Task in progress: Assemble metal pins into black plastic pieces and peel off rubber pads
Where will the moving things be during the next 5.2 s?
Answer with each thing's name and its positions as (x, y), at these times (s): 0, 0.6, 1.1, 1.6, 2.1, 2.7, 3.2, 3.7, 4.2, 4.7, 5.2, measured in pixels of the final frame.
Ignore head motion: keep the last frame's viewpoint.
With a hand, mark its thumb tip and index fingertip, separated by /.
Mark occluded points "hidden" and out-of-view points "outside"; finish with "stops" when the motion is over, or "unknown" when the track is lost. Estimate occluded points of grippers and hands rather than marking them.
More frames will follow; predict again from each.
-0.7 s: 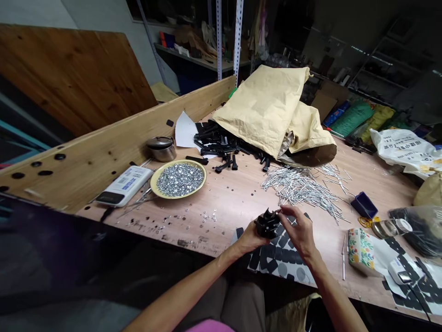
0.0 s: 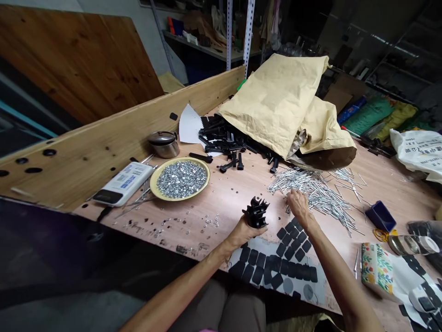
bunch of black plastic pieces: (256, 213) (258, 212) (258, 212) (261, 213) (258, 210) (262, 205) (267, 211) (261, 213) (257, 206) (267, 217) (270, 220)
thin metal pin: (287, 201) (292, 204) (288, 207) (271, 210) (266, 203) hidden hidden hidden hidden hidden hidden
thin metal pin: hidden hidden hidden hidden hidden (296, 209) (282, 213) hidden hidden hidden hidden
thin metal pin: hidden hidden hidden hidden hidden hidden hidden hidden (290, 203) (283, 205) (279, 206)
left hand: (269, 230)/(267, 215) (270, 226)/(268, 216) (271, 228)/(269, 210) (269, 227)/(268, 220) (269, 224)/(268, 215) (275, 218)/(271, 211) (268, 224)/(270, 210) (271, 226)/(272, 212) (269, 223)/(267, 212) (271, 229)/(274, 213) (272, 234)/(274, 219)
right hand: (290, 198)/(285, 202) (293, 202)/(287, 198) (290, 212)/(284, 201) (281, 218)/(270, 216) (270, 214)/(268, 203) (297, 210)/(295, 214) (294, 210)/(288, 211) (299, 198)/(300, 186) (296, 205)/(291, 207) (290, 198)/(296, 184) (290, 202)/(292, 196)

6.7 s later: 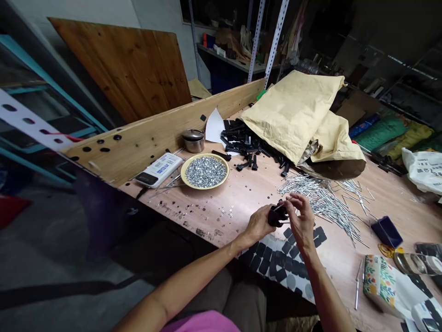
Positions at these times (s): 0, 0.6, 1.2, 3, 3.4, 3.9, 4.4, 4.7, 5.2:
bunch of black plastic pieces: (278, 214) (274, 204) (295, 211) (274, 199) (268, 200) stops
black plastic piece with metal pin: hidden hidden hidden (259, 199) (246, 198) (246, 237) (214, 218) (224, 217) (246, 222)
left hand: (272, 225)/(277, 211) (286, 218)/(283, 209) (285, 223)/(293, 203) (270, 199)/(268, 204) (257, 186)/(261, 191) (249, 239)/(252, 240) (220, 215)/(223, 214) (229, 214)/(233, 212) (249, 223)/(254, 220)
right hand: (287, 201)/(290, 195) (287, 212)/(283, 204) (293, 213)/(291, 205) (272, 198)/(274, 200) (258, 224)/(255, 221) (255, 234)/(253, 229) (235, 206)/(231, 209) (237, 202)/(239, 202) (255, 218)/(260, 216)

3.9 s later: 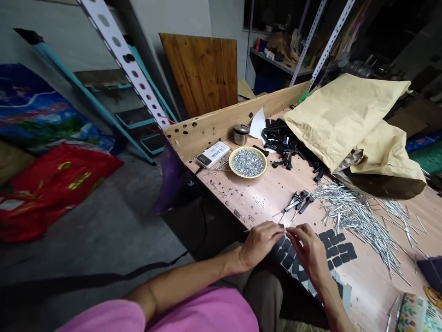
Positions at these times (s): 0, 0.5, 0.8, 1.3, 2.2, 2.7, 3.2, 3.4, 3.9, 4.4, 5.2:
black plastic piece with metal pin: (280, 231) (252, 207) (261, 208) (281, 218) (288, 235) (293, 241) (297, 245) (298, 248) (298, 241) (312, 272) (351, 262)
left hand: (283, 234)/(286, 235) (260, 205)/(258, 205) (267, 206)/(267, 206) (286, 219)/(286, 218) (291, 237)/(293, 236) (291, 243)/(298, 242) (295, 247)/(301, 248) (295, 247)/(301, 247) (302, 243)/(305, 244) (323, 251)/(317, 248) (288, 240)/(294, 239)
right hand: (289, 231)/(286, 226) (268, 201)/(263, 203) (273, 198)/(274, 198) (290, 216)/(294, 216) (298, 234)/(292, 233) (302, 242)/(296, 243) (305, 249)/(299, 250) (307, 249)/(301, 253) (322, 248)/(308, 258) (313, 257)/(305, 255) (348, 254)/(343, 259)

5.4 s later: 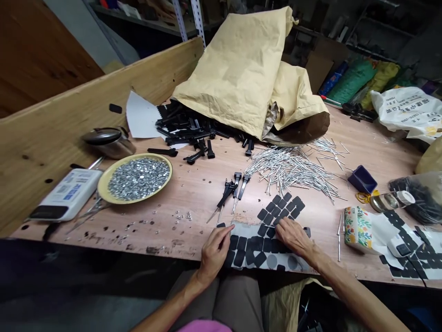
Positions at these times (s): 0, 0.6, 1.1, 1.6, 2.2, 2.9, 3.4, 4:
black plastic piece with metal pin: (278, 223) (278, 219) (292, 206) hidden hidden hidden hidden hidden
black plastic piece with metal pin: (244, 184) (244, 184) (247, 193) (230, 211) (192, 250) (110, 268) (150, 232) (170, 232)
left hand: (227, 233)/(236, 227) (233, 217)/(237, 211) (237, 208)/(232, 213) unknown
right hand: (284, 212)/(285, 220) (280, 215)/(280, 223) (286, 214)/(287, 216) (323, 294)/(325, 300) (209, 257)/(213, 239) (196, 207)/(191, 212) (172, 210)/(186, 206) (197, 220)/(197, 218)

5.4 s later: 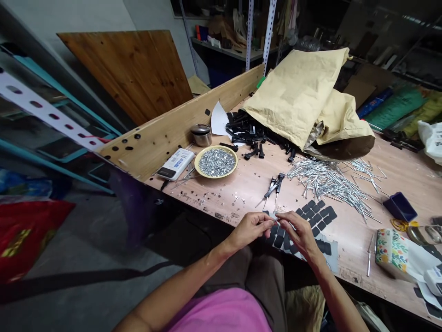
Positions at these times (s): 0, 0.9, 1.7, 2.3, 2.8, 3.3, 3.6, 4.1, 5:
black plastic piece with metal pin: (271, 219) (283, 229) (284, 232) (315, 226) (319, 221) (321, 217) (316, 217) (313, 222) hidden
left hand: (278, 222)/(277, 228) (281, 232)/(287, 234) (291, 227)/(289, 224) (301, 221)/(297, 212) (269, 219)/(266, 209) (270, 219)/(267, 210) (270, 219)/(268, 210) (271, 220)/(269, 210) (271, 217)/(275, 207)
right hand: (282, 221)/(273, 218) (291, 229)/(287, 229) (296, 229)/(293, 234) (315, 222)/(311, 227) (320, 221)/(314, 224) (323, 217)/(318, 223) (319, 216)/(316, 222) (316, 222)/(313, 228) (332, 289)/(330, 273)

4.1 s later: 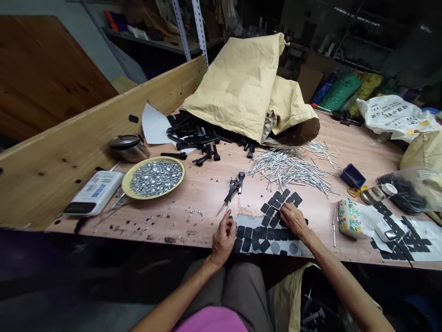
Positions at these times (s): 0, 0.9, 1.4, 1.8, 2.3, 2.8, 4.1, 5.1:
black plastic piece with metal pin: hidden hidden (230, 194) (221, 219) (163, 253) (170, 255) (204, 229) (234, 233)
left hand: (234, 223)/(232, 212) (234, 220)/(237, 208) (218, 212)/(223, 209) (206, 209)/(219, 211) (163, 221)/(178, 221) (175, 224)/(188, 219) (203, 232)/(216, 220) (230, 238)/(240, 234)
right hand: (282, 210)/(282, 217) (304, 271)/(302, 255) (232, 191)/(226, 193) (223, 221)/(224, 218) (205, 211)/(206, 213) (199, 207)/(199, 211) (213, 223)/(213, 219) (238, 231)/(237, 234)

